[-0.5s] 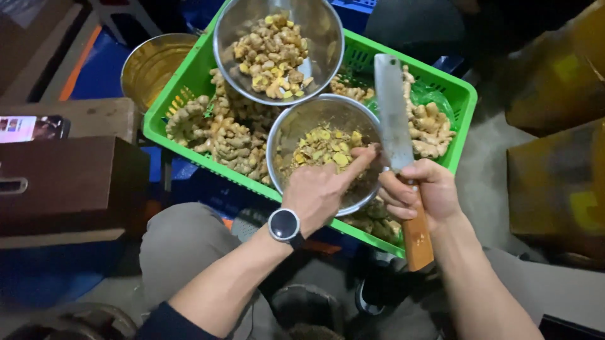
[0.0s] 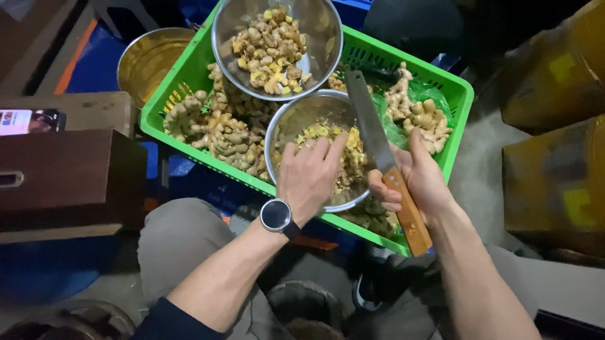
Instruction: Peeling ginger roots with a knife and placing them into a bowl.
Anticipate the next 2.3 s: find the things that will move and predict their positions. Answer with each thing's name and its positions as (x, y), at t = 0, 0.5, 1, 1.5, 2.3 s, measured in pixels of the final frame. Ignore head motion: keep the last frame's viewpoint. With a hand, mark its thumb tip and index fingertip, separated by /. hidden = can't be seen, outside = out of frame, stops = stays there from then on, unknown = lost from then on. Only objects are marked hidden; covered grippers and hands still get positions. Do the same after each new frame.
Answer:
cleaver with wooden handle: (386, 162) (395, 172) (402, 172) (395, 168) (383, 163)
left hand: (335, 156)/(344, 136) (344, 166)/(379, 142) (339, 147)/(322, 158) (322, 138)/(312, 140) (349, 171)/(337, 177)
right hand: (421, 127)/(356, 144) (419, 129)/(369, 163) (395, 158)/(398, 141) (375, 170)/(400, 139) (369, 172)/(379, 182)

